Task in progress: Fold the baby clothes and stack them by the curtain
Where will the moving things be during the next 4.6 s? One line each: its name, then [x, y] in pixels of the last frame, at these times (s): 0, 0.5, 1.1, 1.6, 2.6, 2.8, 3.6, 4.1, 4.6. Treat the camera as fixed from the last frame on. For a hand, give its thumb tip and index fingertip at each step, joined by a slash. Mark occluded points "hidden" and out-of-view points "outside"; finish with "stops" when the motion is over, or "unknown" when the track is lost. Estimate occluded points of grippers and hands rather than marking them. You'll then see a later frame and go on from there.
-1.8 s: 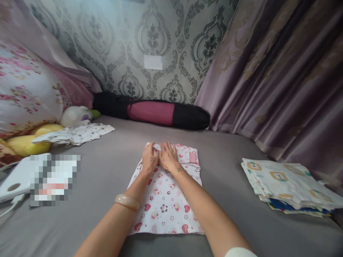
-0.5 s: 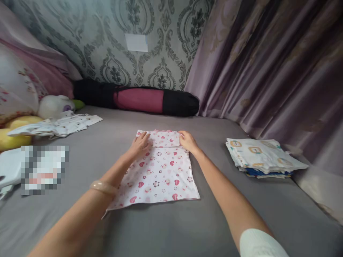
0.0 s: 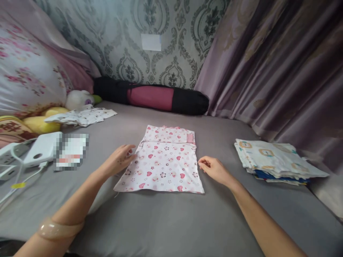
pink heart-print baby shirt: [165, 161] [167, 161] [167, 156] [167, 152] [167, 141] stops
left hand: [137, 155]/[137, 149] [149, 193]/[154, 178] [150, 179]/[155, 178] [133, 169]/[137, 170] [143, 128]/[145, 127] [144, 127]/[145, 127] [146, 126]/[146, 126] [152, 127]/[150, 125] [163, 136]/[164, 132]
right hand: [200, 164]/[198, 165] [194, 193]/[191, 187] [196, 187]/[190, 189] [202, 178]/[195, 177] [194, 135]/[194, 135] [193, 132]/[193, 132] [192, 131]/[192, 132] [188, 130]/[188, 128] [166, 136]/[166, 130]

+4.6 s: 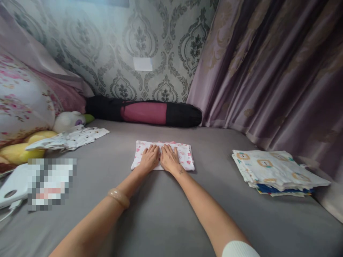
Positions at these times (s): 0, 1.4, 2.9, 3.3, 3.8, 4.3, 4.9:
left hand: [158, 153]/[159, 148] [155, 156]/[154, 148] [151, 150]/[148, 144] [155, 153]/[152, 146] [162, 154]/[160, 147] [164, 156]/[162, 149] [163, 157]/[163, 150]
right hand: [162, 153]/[161, 147] [173, 155]/[173, 148] [179, 152]/[182, 145] [177, 153]/[180, 146] [172, 153]/[174, 147] [171, 153]/[173, 147] [167, 154]/[168, 147]

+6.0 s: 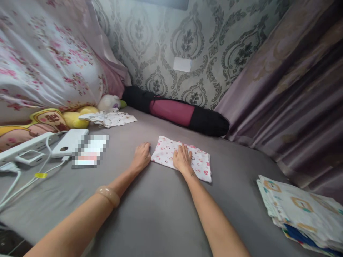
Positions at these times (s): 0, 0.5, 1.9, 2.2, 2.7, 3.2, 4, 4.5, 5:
left hand: [147, 151]/[152, 146] [147, 151]/[152, 147] [146, 151]/[151, 146] [146, 151]/[151, 146] [146, 151]/[151, 145] [145, 150]/[151, 144] [150, 150]/[155, 145] [162, 158]/[164, 150] [161, 159]/[163, 150]
right hand: [176, 151]/[179, 146] [171, 149]/[175, 144] [161, 146]/[164, 139] [161, 146]/[164, 139] [157, 142]/[160, 137] [156, 143]/[159, 138] [158, 147]/[160, 140] [167, 150]/[170, 143] [173, 151]/[176, 144]

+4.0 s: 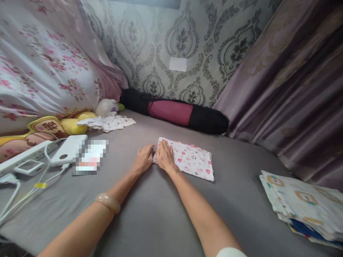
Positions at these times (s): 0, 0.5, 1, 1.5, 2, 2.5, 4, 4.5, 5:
left hand: [151, 152]/[155, 147] [163, 159]/[164, 151] [162, 160]/[164, 151] [162, 160]/[164, 151] [162, 160]/[163, 151] [162, 160]/[164, 151] [162, 161]/[164, 153] [172, 151]/[168, 153] unknown
right hand: [159, 149]/[160, 142] [167, 151]/[170, 144] [173, 151]/[176, 144] [178, 153]/[181, 146] [186, 155]/[189, 148] [187, 156]/[191, 150] [202, 160]/[205, 154] [205, 155]/[204, 157] [206, 153]/[204, 150]

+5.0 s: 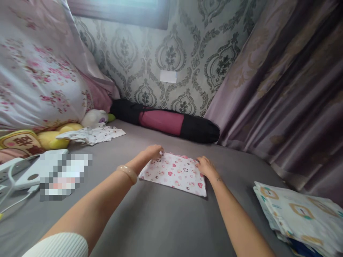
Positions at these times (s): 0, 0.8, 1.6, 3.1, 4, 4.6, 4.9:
pink heart-print baby shirt: [175, 173] [175, 172] [178, 161] [175, 192] stops
right hand: [198, 164]/[196, 161] [198, 165]/[197, 162] [211, 155]/[209, 152] [211, 212]/[201, 204] [179, 184]/[177, 173] [180, 180]/[184, 171] [188, 181]/[192, 173]

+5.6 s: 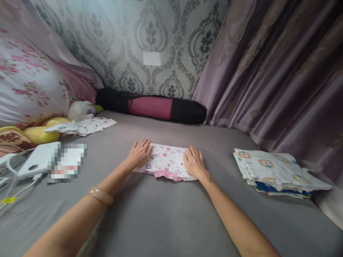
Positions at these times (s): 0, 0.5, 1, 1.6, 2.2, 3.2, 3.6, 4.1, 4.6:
left hand: [151, 149]/[151, 143] [151, 151]/[151, 146] [159, 152]/[159, 148] [161, 155]/[160, 150] [165, 160]/[164, 154] [132, 153]/[137, 150] stops
right hand: [185, 155]/[187, 149] [184, 156]/[186, 150] [176, 156]/[178, 150] [174, 157]/[176, 150] [169, 159]/[171, 152] [157, 154]/[160, 148] [146, 153]/[150, 146] [145, 153]/[148, 147] [138, 152]/[141, 145]

